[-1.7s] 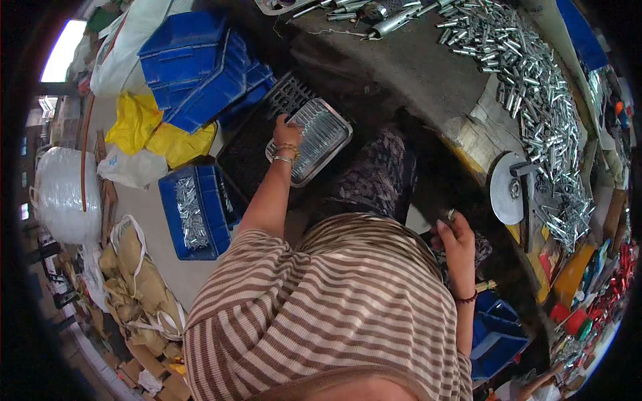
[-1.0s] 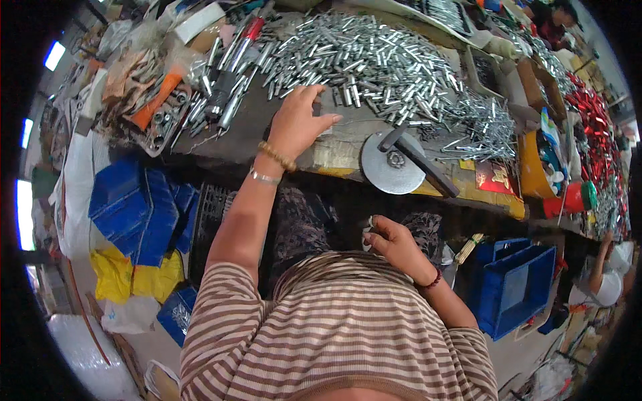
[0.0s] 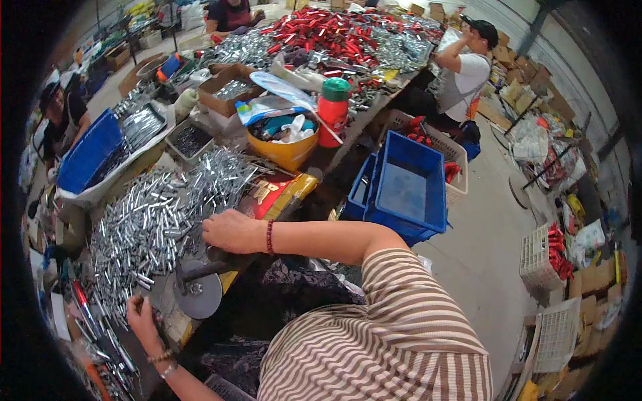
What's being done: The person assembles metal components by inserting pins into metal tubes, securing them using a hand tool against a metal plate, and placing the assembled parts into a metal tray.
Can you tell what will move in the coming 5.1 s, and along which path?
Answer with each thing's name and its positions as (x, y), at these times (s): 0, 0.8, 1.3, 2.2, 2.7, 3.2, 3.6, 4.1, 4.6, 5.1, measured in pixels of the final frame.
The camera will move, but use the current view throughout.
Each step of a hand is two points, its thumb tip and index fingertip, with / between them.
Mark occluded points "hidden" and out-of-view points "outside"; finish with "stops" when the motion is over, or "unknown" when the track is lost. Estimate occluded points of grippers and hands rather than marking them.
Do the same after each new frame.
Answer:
dark hammer: (203, 271) (203, 271) (203, 271) (203, 271) (203, 271) (203, 271) (203, 271) (203, 271) (201, 269) (214, 289)
silver metal tube: (139, 303) (201, 305) stops
left hand: (144, 301)/(142, 299) (202, 312)/(195, 307) stops
right hand: (219, 242)/(216, 237) (227, 286)/(222, 286) (220, 288)/(217, 287) (217, 283)/(210, 279) (204, 248)/(199, 242) (207, 283)/(200, 278) (210, 297)/(204, 290) (208, 297)/(200, 293) (222, 267)/(211, 259) (241, 287)/(229, 288)

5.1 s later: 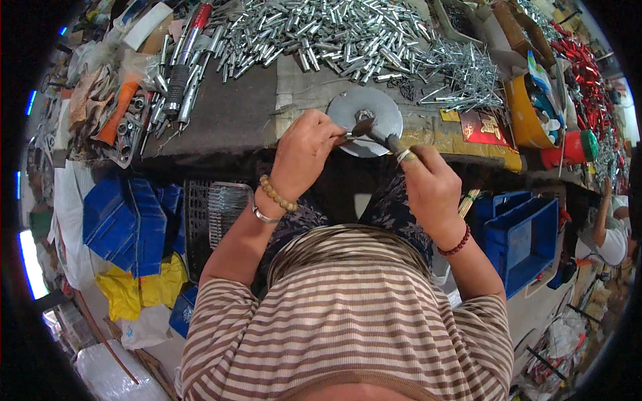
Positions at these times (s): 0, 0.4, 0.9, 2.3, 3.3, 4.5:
dark hammer: (384, 139) (381, 139) (382, 116) stops
silver metal tube: (347, 136) (346, 135) (347, 142) (224, 214) hidden hidden
left hand: (330, 138)/(339, 130) (336, 140)/(337, 133) (337, 145)/(341, 131) (226, 208)/(218, 211) (309, 72)/(288, 49) (328, 135)/(324, 127)
right hand: (408, 166)/(401, 155) (403, 163)/(401, 152) (388, 165)/(387, 149) (343, 205)/(340, 200) (348, 206)/(351, 203) (415, 102)/(415, 97)

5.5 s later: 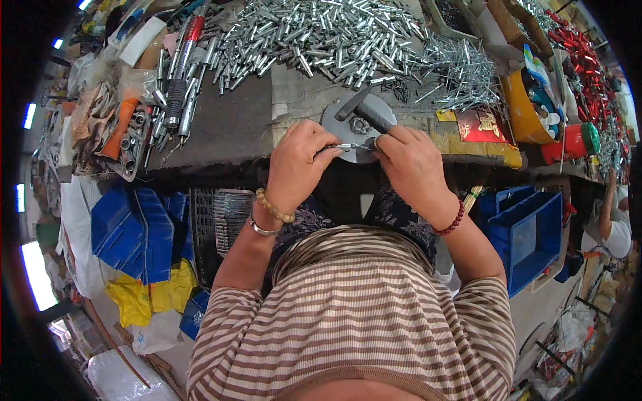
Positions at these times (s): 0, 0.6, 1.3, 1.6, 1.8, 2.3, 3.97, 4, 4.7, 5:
dark hammer: (373, 118) (373, 118) (373, 118) (373, 118) (373, 118) (373, 118) (374, 135) (376, 129) (383, 125) (383, 125)
silver metal tube: (341, 146) (343, 145) (341, 149) (342, 148) (343, 148) (344, 147) (345, 160) (345, 156) (335, 156) (341, 144)
thin metal pin: (363, 147) (361, 147) (369, 152) (373, 152) (373, 151) hidden (368, 163) (369, 156) (353, 177) (355, 175)
left hand: (335, 152)/(333, 143) (334, 150)/(335, 141) (333, 153)/(333, 147) (331, 151)/(332, 145) (333, 151)/(334, 144) (336, 151)/(335, 145) (338, 157)/(333, 155) (338, 156)/(334, 153) (333, 162)/(325, 141) (330, 158)/(317, 133)
right hand: (380, 154)/(384, 147) (383, 152)/(381, 150) (400, 131)/(404, 121) (414, 107)/(419, 99) (416, 106)/(421, 99) (360, 149)/(360, 141) (395, 155)/(393, 143) (395, 151)/(392, 139) (362, 193)/(365, 181) (361, 190)/(363, 187)

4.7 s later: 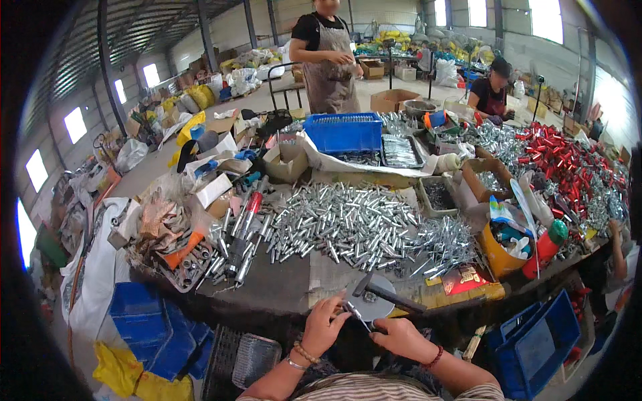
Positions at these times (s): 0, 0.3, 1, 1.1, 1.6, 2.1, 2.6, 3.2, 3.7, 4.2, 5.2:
silver metal tube: (352, 310) (357, 302) (324, 309) (295, 316) (251, 363) hidden hidden hidden hidden hidden hidden
thin metal pin: (365, 325) (366, 323) (335, 336) (310, 339) hidden hidden hidden hidden hidden hidden hidden
left hand: (350, 314)/(345, 299) (349, 312)/(340, 295) (328, 319)/(312, 303) (302, 326)/(285, 313) (255, 362)/(243, 361) (225, 362)/(220, 365) (328, 257)/(314, 244) (328, 251)/(317, 235) (346, 298)/(349, 289) (353, 302)/(352, 295) (353, 304)/(352, 299)
right hand: (372, 335)/(374, 328) (371, 333)/(372, 331) (357, 344)/(353, 337) (361, 344)/(355, 335) (356, 353)/(353, 344) (351, 356)/(351, 352) (357, 352)/(359, 346) (398, 310)/(403, 304) (419, 266)/(416, 264) (425, 266)/(418, 260) (388, 305)/(389, 297)

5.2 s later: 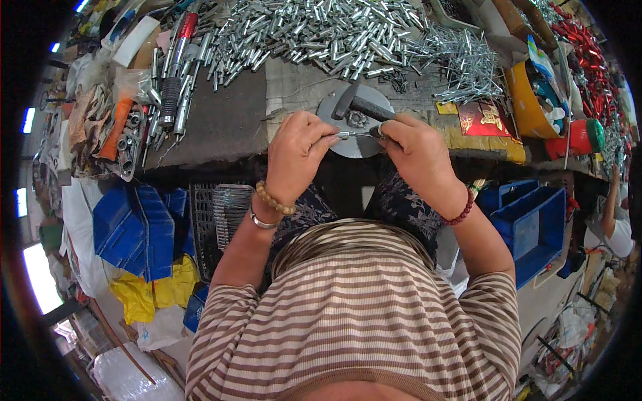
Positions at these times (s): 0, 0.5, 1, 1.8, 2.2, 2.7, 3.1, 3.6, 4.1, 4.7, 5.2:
dark hammer: (371, 110) (371, 110) (371, 110) (371, 110) (371, 110) (372, 106) (392, 127) (372, 112) (378, 118) stops
silver metal tube: (341, 134) (340, 138) (341, 139) (342, 138) (343, 137) (345, 137) (342, 138) (339, 138) (337, 135) (318, 142) (238, 223)
thin metal pin: (362, 134) (362, 140) (354, 140) (367, 140) (368, 140) (370, 140) (372, 141) (365, 145) (358, 164) (332, 179) hidden
left hand: (333, 140)/(331, 132) (329, 141)/(332, 133) (331, 142)/(333, 134) (331, 142)/(334, 133) (332, 142)/(332, 133) (334, 141)/(334, 132) (332, 141)/(335, 132) (330, 142)/(332, 133) (323, 144)/(322, 121) (323, 161)/(300, 133) (244, 218)/(235, 219)
right hand: (384, 145)/(385, 132) (381, 144)/(382, 134) (371, 142)/(375, 135) (375, 121)/(382, 112) (358, 137)/(361, 128) (390, 120)/(389, 103) (408, 158)/(407, 142) (391, 137)/(385, 122) (371, 182)/(379, 176) (337, 196)/(337, 187) (338, 199)/(330, 189)

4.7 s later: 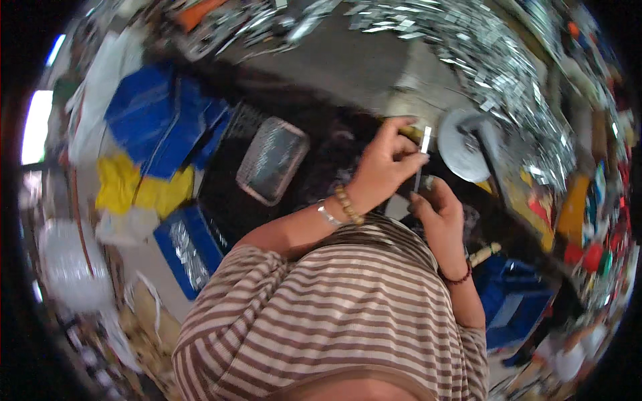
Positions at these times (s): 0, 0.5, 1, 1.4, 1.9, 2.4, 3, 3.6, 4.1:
silver metal tube: (425, 140) (268, 164) (262, 157) hidden hidden hidden hidden hidden hidden
silver metal tube: hidden hidden hidden hidden hidden (450, 65) (448, 133) (444, 143) (444, 145)
left hand: (421, 159)/(411, 121) (278, 162)/(267, 158) (265, 156)/(254, 153) (231, 123)/(231, 123) (448, 73)/(451, 62) (439, 66)/(444, 57) (442, 134)/(452, 130) (437, 145)/(440, 138) (439, 144)/(442, 137)
right hand: (412, 196)/(415, 188) (403, 198)/(397, 184) (402, 202)/(397, 191) (393, 203)/(391, 197) (403, 206)/(402, 198) (435, 209)/(436, 199) (512, 166)/(512, 163) (483, 173)/(485, 164) (469, 173)/(476, 167)

